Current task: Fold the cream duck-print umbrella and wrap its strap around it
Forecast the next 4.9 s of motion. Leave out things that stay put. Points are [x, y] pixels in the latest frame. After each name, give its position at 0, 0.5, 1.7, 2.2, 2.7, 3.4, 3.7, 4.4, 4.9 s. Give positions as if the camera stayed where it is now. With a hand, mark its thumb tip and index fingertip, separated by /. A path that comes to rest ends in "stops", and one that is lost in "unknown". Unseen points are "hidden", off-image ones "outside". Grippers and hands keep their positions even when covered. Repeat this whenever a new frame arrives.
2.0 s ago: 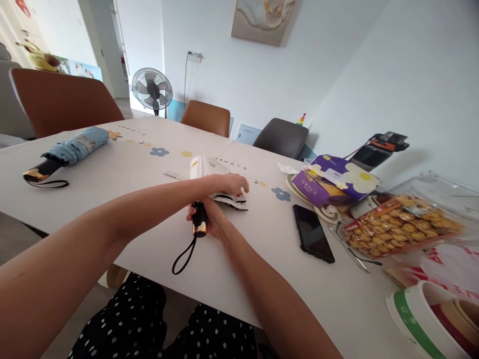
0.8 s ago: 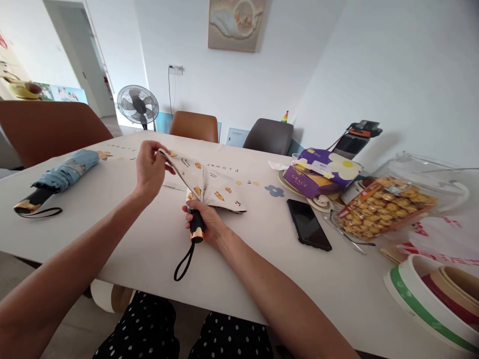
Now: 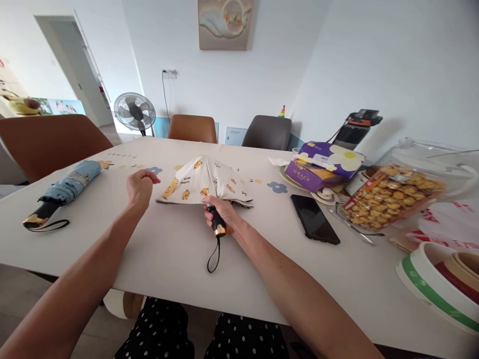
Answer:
cream duck-print umbrella: [209, 185] [202, 189] [178, 197] [201, 183] [202, 197] [191, 190] [190, 188] [208, 188] [211, 183]
left hand: [150, 183]/[157, 178] [192, 177]/[192, 177] [160, 164]/[169, 164] [155, 160]/[160, 160] [191, 172]/[189, 161] [233, 183]/[237, 185] [224, 173]/[228, 170] [166, 176]/[171, 173] [166, 184]/[171, 179]
right hand: [202, 199]/[207, 202] [194, 211]/[198, 215] [173, 224]/[175, 224] [185, 203]/[189, 208] [186, 203]/[188, 210] [193, 213]/[193, 208] [188, 214]/[190, 212] [199, 198]/[201, 199] [212, 187]/[212, 197]

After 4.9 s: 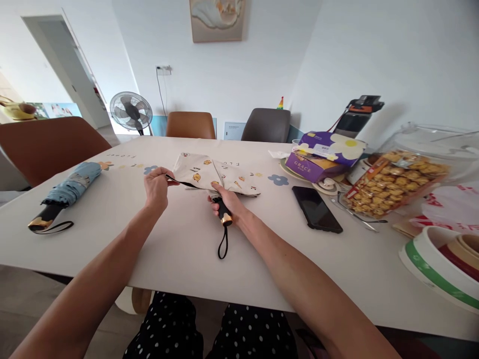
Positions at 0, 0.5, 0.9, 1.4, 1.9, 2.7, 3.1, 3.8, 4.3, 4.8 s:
cream duck-print umbrella: [211, 178] [204, 181] [199, 182] [199, 182] [200, 185] [192, 183] [191, 191] [209, 187] [207, 192] [200, 186]
left hand: [167, 182]/[171, 176] [178, 174]/[179, 180] [170, 170]/[170, 176] unknown
right hand: [212, 182]/[213, 193] [201, 196]/[209, 202] [200, 197]/[208, 202] [201, 200]/[210, 201] [194, 209]/[198, 210] [184, 206]/[191, 202] [182, 212]/[187, 214] [200, 194]/[203, 200] [192, 199]/[195, 205] [198, 200]/[200, 204]

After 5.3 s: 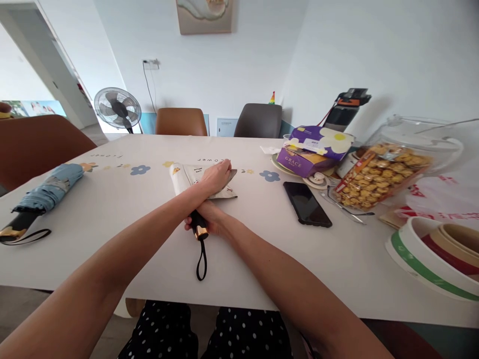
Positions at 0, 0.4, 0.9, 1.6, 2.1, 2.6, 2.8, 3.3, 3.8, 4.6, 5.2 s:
cream duck-print umbrella: [187, 183] [181, 186] [198, 183] [201, 174] [207, 177] [186, 184] [182, 185] [191, 183] [188, 184] [181, 189] [203, 185]
left hand: [227, 171]/[231, 171] [210, 169]/[215, 168] [169, 167]/[172, 160] [157, 169]/[161, 166] [168, 184]/[174, 184] [161, 166]/[160, 173] [151, 165]/[147, 171] [164, 169]/[160, 164] [177, 165]/[185, 171] [172, 164]/[185, 169] [180, 172]/[174, 166]
right hand: [184, 207]/[185, 205] [179, 213]/[181, 211] [184, 198]/[186, 202] [201, 178]/[204, 192] [198, 189]/[208, 194] [182, 203]/[192, 205] [179, 206]/[190, 209] [187, 204]/[194, 206] [182, 209]/[189, 209] [172, 208]/[177, 208] [191, 190]/[193, 196]

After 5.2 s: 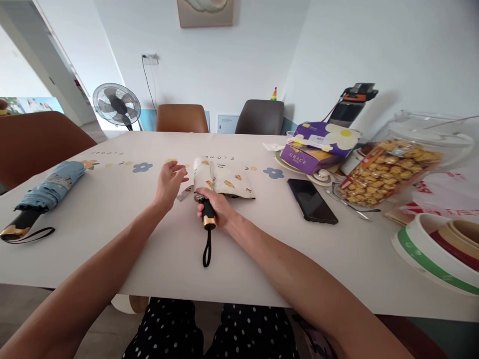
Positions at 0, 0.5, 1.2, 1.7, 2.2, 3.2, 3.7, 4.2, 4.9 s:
cream duck-print umbrella: [208, 182] [199, 180] [201, 186] [202, 182] [199, 178] [191, 182] [176, 187] [177, 188] [171, 192]
left hand: [184, 169]/[178, 163] [233, 187]/[239, 182] [241, 167]/[239, 173] [171, 162]/[167, 147] [169, 180]/[168, 174] [164, 173]/[165, 181] [160, 173]/[181, 180] [161, 174]/[153, 169] [126, 161]/[133, 174]
right hand: [196, 188]/[198, 193] [196, 194]/[195, 198] [194, 193]/[198, 196] [191, 193]/[193, 196] [198, 182]/[202, 196] [193, 184]/[201, 199] [169, 206]/[178, 214] [175, 199]/[183, 212] [169, 210]/[184, 222]

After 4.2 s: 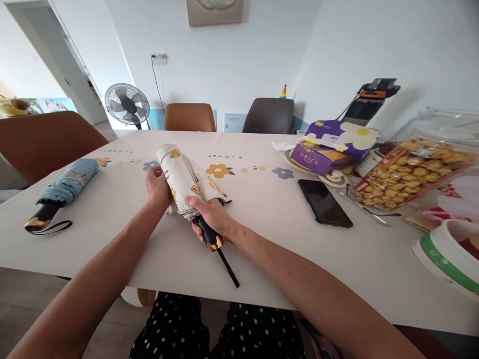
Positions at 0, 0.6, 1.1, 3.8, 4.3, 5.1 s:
cream duck-print umbrella: [186, 186] [180, 190] [194, 184] [204, 185] [204, 184] [210, 185]
left hand: [171, 172]/[163, 168] [137, 159]/[144, 172] unknown
right hand: [185, 198]/[192, 211] [179, 208]/[193, 220] [191, 196]/[196, 210] unknown

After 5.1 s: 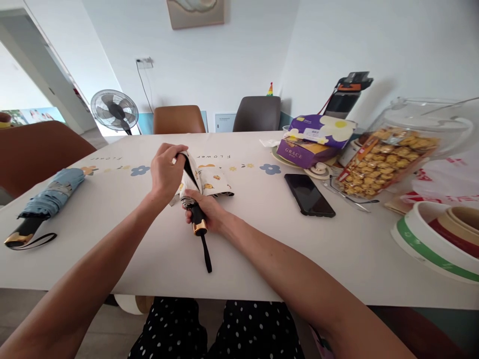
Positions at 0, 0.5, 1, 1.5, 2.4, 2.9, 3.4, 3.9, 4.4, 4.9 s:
cream duck-print umbrella: [195, 185] [192, 182] [193, 178] [185, 183] [177, 186] [181, 185] [170, 187] [175, 190] [192, 188] [189, 183]
left hand: [179, 154]/[188, 149] [152, 177]/[164, 171] [150, 182]/[161, 180] [152, 171]/[156, 176] unknown
right hand: [184, 190]/[187, 198] [189, 183]/[189, 194] [193, 182]/[198, 195] [186, 198]/[193, 202] [177, 208]/[186, 212] [178, 208]/[184, 208] [168, 207]/[176, 215] [166, 207]/[174, 214] [183, 191]/[179, 201] [182, 197]/[182, 204]

